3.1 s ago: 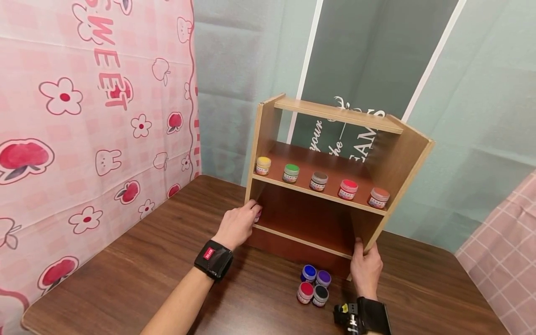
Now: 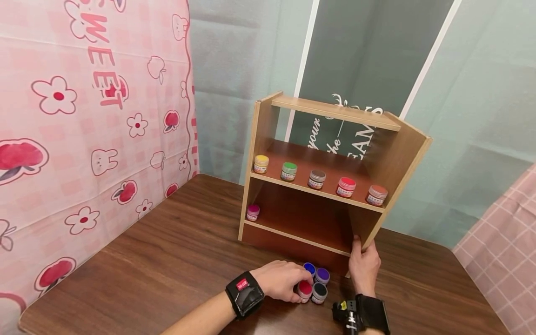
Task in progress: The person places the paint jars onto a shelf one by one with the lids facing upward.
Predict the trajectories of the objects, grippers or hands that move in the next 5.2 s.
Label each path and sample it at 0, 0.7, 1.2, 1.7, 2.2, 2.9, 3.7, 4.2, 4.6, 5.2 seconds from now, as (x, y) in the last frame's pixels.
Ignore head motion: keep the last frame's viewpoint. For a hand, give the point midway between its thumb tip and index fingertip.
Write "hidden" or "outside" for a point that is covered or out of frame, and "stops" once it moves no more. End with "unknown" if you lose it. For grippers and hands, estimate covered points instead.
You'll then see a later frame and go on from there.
dark red paint jar: (304, 291) (303, 291) (303, 292) (303, 292) (303, 292) (302, 285) (298, 270) (292, 259) (288, 250) (281, 236)
left hand: (312, 300) (311, 301) (311, 301) (311, 302) (311, 301) (311, 295) (307, 278) (302, 264) (297, 254) (290, 240)

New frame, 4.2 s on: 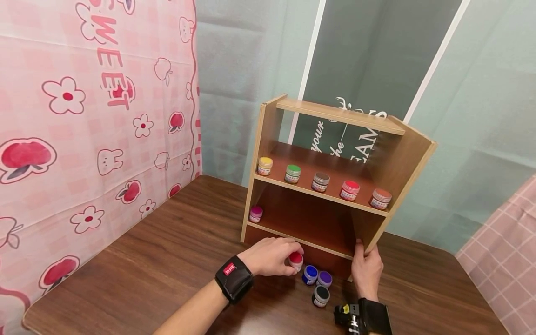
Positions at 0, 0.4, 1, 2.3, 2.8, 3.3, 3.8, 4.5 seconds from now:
dark red paint jar: (295, 262) (291, 252) (284, 238) (280, 227) stops
left hand: (305, 267) (300, 256) (293, 242) (288, 230) stops

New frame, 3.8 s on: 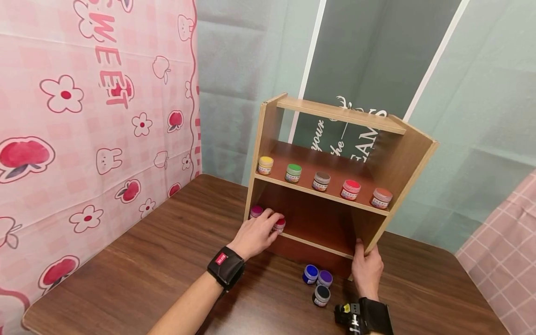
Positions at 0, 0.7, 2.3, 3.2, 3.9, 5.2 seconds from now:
left hand: (287, 227) (287, 226) (285, 223) (285, 223) (298, 224) (317, 283)

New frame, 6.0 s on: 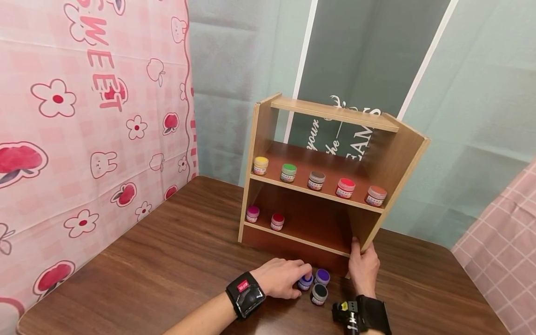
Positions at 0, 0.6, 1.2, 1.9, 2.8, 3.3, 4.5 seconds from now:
blue paint jar: (306, 281) (306, 290) (305, 294) (305, 295) (305, 295) (304, 294) (301, 258)
left hand: (310, 292) (313, 298) (315, 302) (313, 305) (314, 304) (313, 302) (311, 263)

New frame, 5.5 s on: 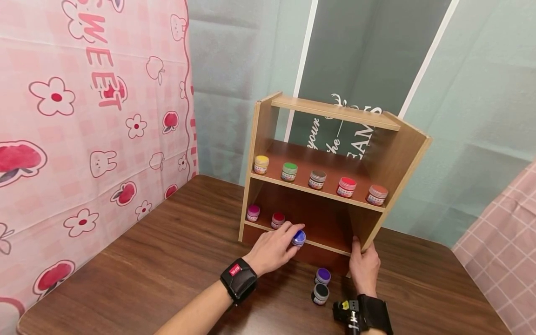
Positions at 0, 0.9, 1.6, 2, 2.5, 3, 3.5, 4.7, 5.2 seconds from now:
blue paint jar: (298, 238) (296, 234) (298, 232) (301, 230) stops
left hand: (308, 239) (305, 238) (306, 236) (308, 234) (310, 232) (309, 232) (316, 244) (328, 304) (332, 309)

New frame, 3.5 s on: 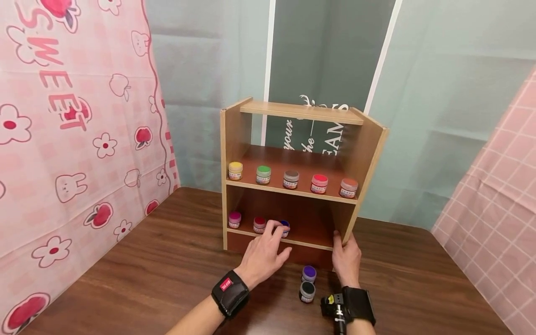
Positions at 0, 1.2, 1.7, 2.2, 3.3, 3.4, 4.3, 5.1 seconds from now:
black paint jar: (307, 292) (308, 291) (310, 295) (311, 297) (311, 296) (311, 295) (311, 257) (310, 237)
left hand: (296, 242) (313, 300) (317, 305) (316, 306) (316, 306) (315, 305) (318, 264) (315, 243)

